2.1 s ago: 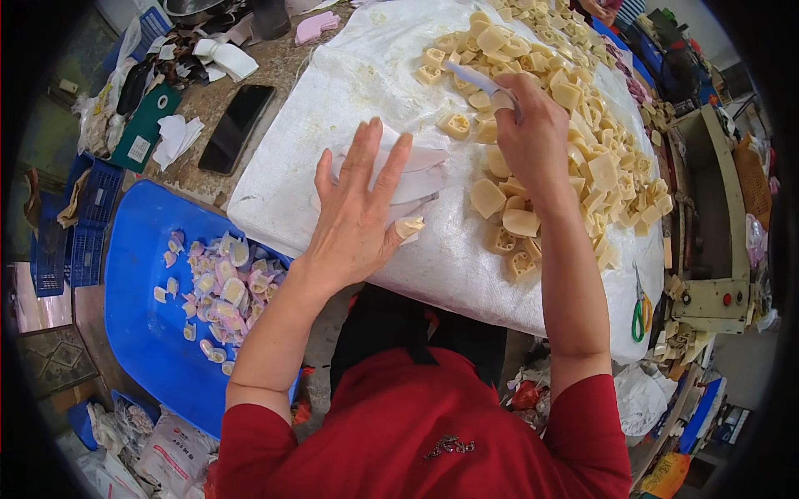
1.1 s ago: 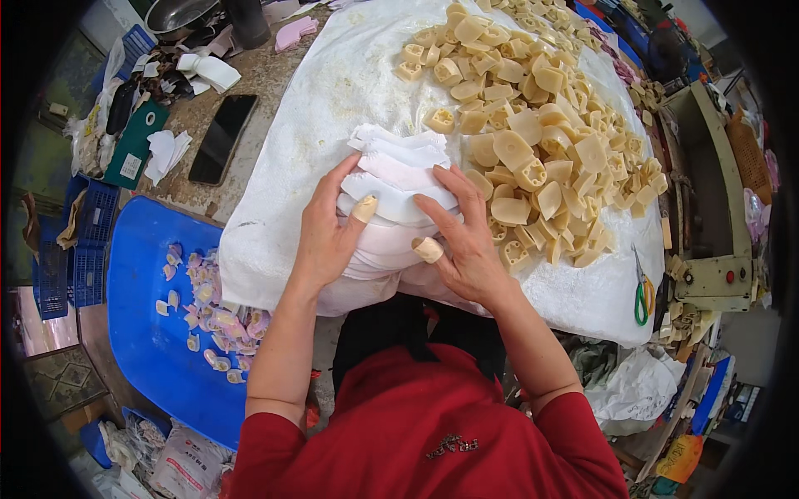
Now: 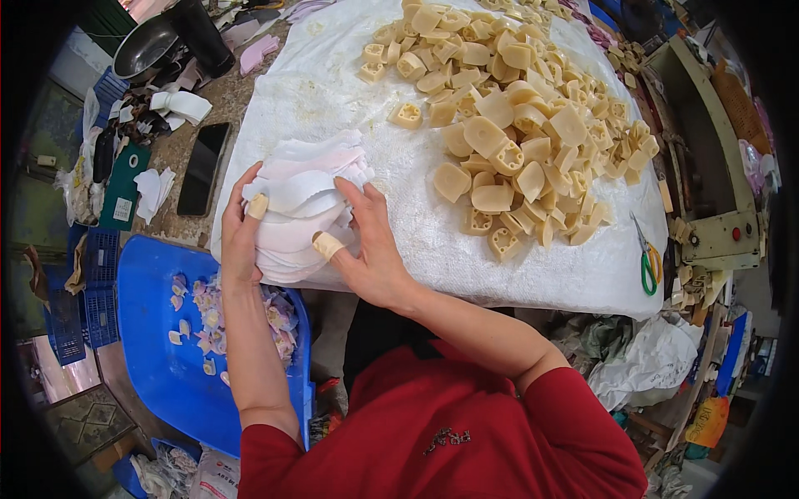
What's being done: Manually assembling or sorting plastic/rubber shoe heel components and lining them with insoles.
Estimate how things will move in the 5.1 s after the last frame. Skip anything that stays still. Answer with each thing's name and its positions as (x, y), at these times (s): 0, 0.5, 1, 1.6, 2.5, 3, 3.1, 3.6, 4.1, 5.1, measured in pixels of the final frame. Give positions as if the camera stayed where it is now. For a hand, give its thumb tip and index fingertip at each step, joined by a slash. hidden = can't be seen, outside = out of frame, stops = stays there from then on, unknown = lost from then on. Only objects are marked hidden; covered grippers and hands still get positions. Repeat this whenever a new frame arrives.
stack of pink and white fabric strips: (306, 210) (408, 223) (363, 221) (373, 223) stops
curved lavender-white fabric strip: (300, 192) (410, 207) (357, 200) (368, 211) (470, 269) (467, 260) (467, 260) (465, 258) (464, 263) (470, 280)
beige plastic heel block: hidden hidden hidden hidden (548, 232) (538, 236) (544, 241) (531, 259) (540, 285) (503, 299)
left hand: (265, 194)/(264, 163) (375, 216)/(354, 174) (316, 206)/(315, 184) (348, 220)/(361, 195) (462, 272)/(474, 254) (453, 256)/(475, 249) (452, 256)/(476, 250) (454, 258)/(478, 247) (462, 265)/(474, 247) (469, 293)/(482, 272)
right hand: (322, 244)/(341, 180) (425, 259)/(451, 197) (421, 255)/(430, 202) (424, 225)/(394, 190) (507, 273)/(516, 255) (535, 253)/(542, 229) (531, 260)/(549, 233) (521, 272)/(542, 248) (533, 291)/(555, 277) (499, 295)/(514, 293)

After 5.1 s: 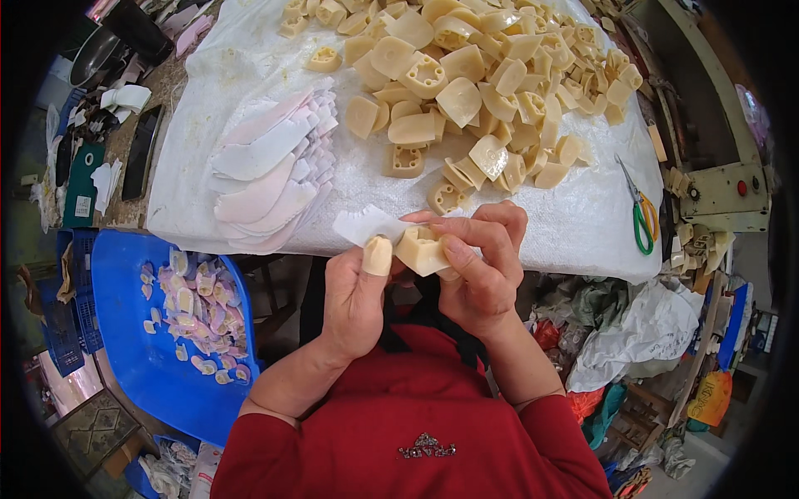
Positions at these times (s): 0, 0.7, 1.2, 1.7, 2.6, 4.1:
curved lavender-white fabric strip: (385, 228) (398, 236) (413, 249) (409, 280) (452, 263) (434, 252)
beige plastic heel block: (423, 251) (418, 235) (429, 245) (422, 283) (441, 272) (445, 262)
left hand: (380, 244)/(410, 221) (395, 242)/(403, 222) (404, 255)/(413, 226) (428, 275)/(420, 265) (420, 284)/(427, 282) (447, 261)/(433, 251)
right hand: (431, 248)/(438, 242) (431, 261)/(431, 256) (431, 260)/(440, 243) (435, 278)/(430, 267) (485, 273)/(460, 260) (455, 251)/(453, 241)

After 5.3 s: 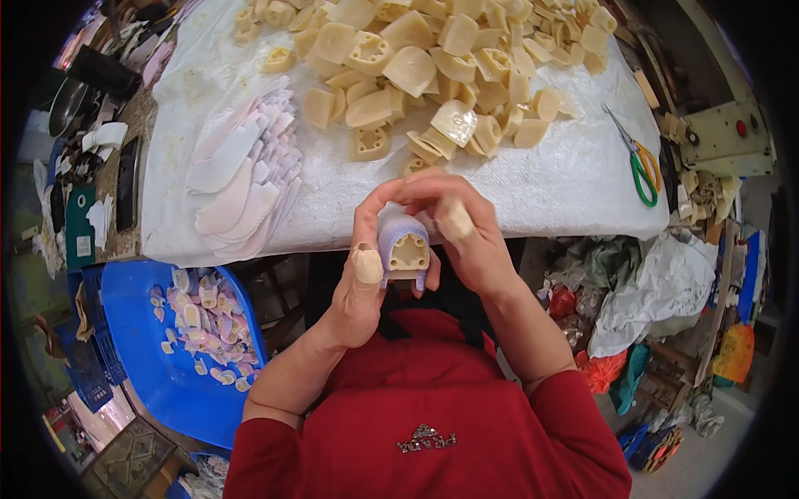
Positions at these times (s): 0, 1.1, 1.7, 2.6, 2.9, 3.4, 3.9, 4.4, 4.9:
curved lavender-white fabric strip: (399, 225) (385, 198) (387, 222) (387, 256) (403, 261) (399, 254) (175, 304) hidden hidden
beige plastic heel block: (406, 249) (394, 219) (389, 226) (388, 236) (396, 240) (387, 236) (175, 304) hidden hidden
curved lavender-white fabric strip: (227, 158) (227, 158) (227, 158) (227, 158) (227, 158) (227, 158) (227, 158) (234, 203) (283, 168)
left hand: (368, 247)/(402, 189) (347, 229)/(387, 160) (414, 257)/(376, 172) (393, 260)/(384, 202) (423, 246)/(381, 211) (411, 240)/(366, 211) (190, 301)/(159, 295) (215, 242)/(197, 226) (274, 222)/(250, 174)
right hand: (427, 215)/(402, 195) (436, 200)/(384, 180) (414, 229)/(413, 186) (398, 212)/(400, 218) (416, 205)/(398, 204) (400, 219)/(386, 199) (300, 164)/(272, 141) (268, 154)/(246, 148) (349, 169)/(330, 150)

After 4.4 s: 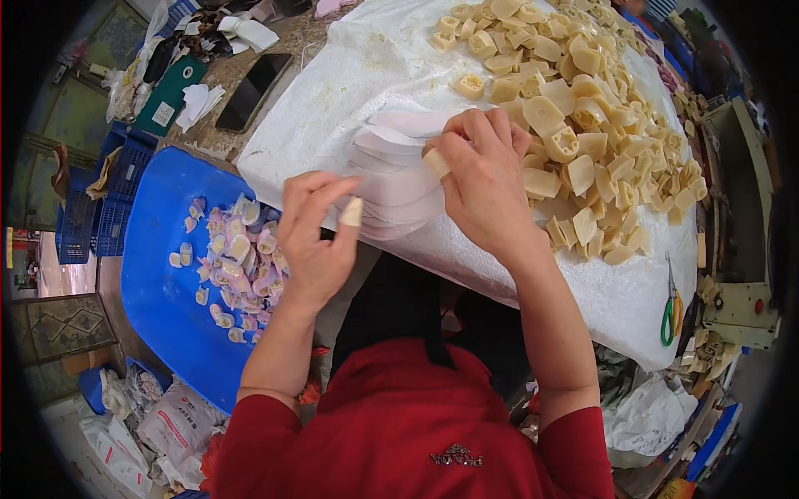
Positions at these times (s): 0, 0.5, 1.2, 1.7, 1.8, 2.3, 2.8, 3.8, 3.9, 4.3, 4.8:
curved lavender-white fabric strip: (397, 185) (494, 195) (543, 273) (509, 237) (512, 242) (506, 243) (513, 252) (509, 270) (510, 270) (519, 283) (505, 294)
beige plastic heel block: hidden hidden (579, 236) (590, 280) (591, 283) (547, 285) (542, 286) (523, 264) (523, 260) (529, 284) (516, 287)
left hand: (350, 205)/(349, 181) (454, 229)/(452, 178) (543, 286)/(559, 270) (510, 248)/(521, 231) (508, 247)/(522, 233) (516, 249)/(538, 237) (507, 267)/(527, 271) (512, 277)/(519, 254) (514, 284)/(525, 254) (525, 293)/(517, 281) (516, 290)/(520, 286)
right hand: (452, 166)/(438, 149) (529, 224)/(537, 208) (583, 241)/(589, 208) (578, 286)/(607, 266) (585, 291)/(609, 269) (540, 284)/(573, 276) (541, 284)/(570, 276) (528, 289)/(536, 277) (528, 284)/(534, 270) (526, 301)/(534, 286) (528, 302)/(532, 290)

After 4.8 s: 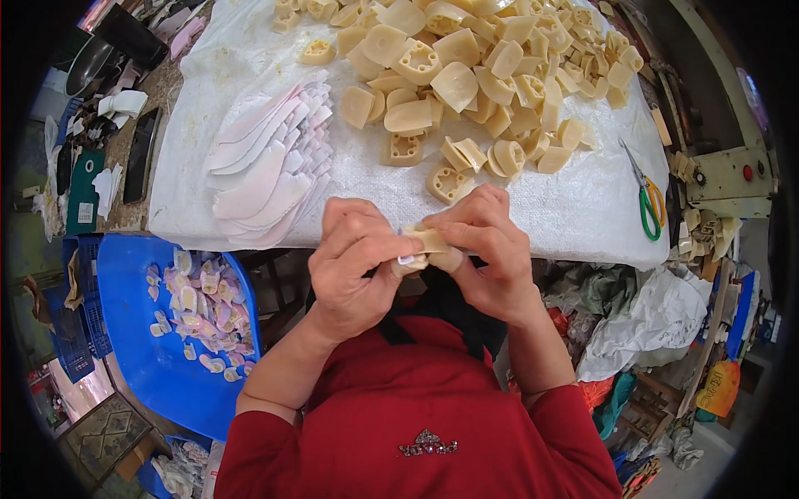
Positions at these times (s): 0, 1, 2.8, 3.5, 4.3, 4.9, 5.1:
curved lavender-white fabric strip: (406, 258) (436, 232) (434, 239) (429, 246) (421, 262) (406, 234) (411, 226)
beige plastic heel block: (422, 245) (441, 240) (443, 249) (448, 247) (439, 275) (423, 255) (423, 240)
left hand: (421, 249)/(416, 245) (426, 257)/(429, 254) (435, 240)/(430, 231) (438, 285)/(441, 251) (407, 261)/(413, 192) (410, 235)/(416, 192) (408, 232)/(417, 185)
right hand: (449, 254)/(439, 242) (468, 242)/(446, 231) (443, 241)/(453, 234) (453, 264)/(455, 198) (430, 236)/(411, 245) (430, 256)/(407, 219) (434, 241)/(415, 210)

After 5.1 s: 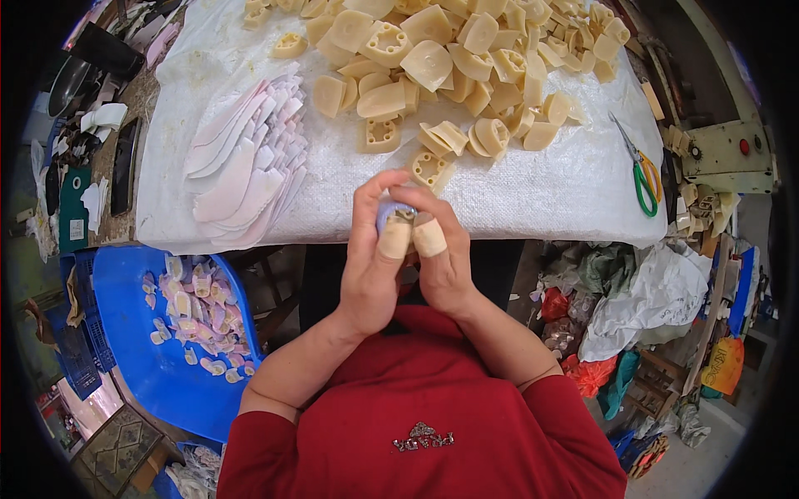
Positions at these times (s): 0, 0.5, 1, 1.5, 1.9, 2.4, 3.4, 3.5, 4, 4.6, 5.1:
curved lavender-white fabric strip: (390, 213) (399, 210) (399, 260) (418, 261) (418, 248) (359, 216) hidden hidden hidden hidden hidden
beige plastic heel block: (403, 227) (397, 229) (416, 245) (417, 242) (409, 229) (341, 217) hidden hidden hidden hidden hidden
curved pale pink-white fabric strip: hidden hidden hidden hidden hidden hidden (234, 147) (235, 140) (304, 193) (383, 192) (379, 194)
beige plastic heel block: (539, 136) (539, 136) (539, 136) (539, 136) (539, 136) (539, 136) (539, 136) (539, 136) (539, 136) (533, 142) (448, 217)
left hand: (385, 220)/(394, 170) (436, 285)/(380, 172) (386, 262)/(413, 207) (429, 254)/(404, 214) (424, 235)/(395, 208) (367, 244)/(342, 197) (225, 188)/(216, 161) (232, 184)/(225, 160) (299, 225)/(338, 195) (365, 196)/(390, 175) (367, 200)/(397, 174)
right hand: (415, 228)/(394, 196) (399, 230)/(408, 198) (427, 214)/(426, 221) (441, 208)/(415, 216) (433, 205)/(407, 199) (405, 295)/(384, 236) (266, 110)/(258, 103) (269, 110)/(256, 103) (383, 191)/(344, 174) (537, 161)/(537, 130) (449, 228)/(468, 197)

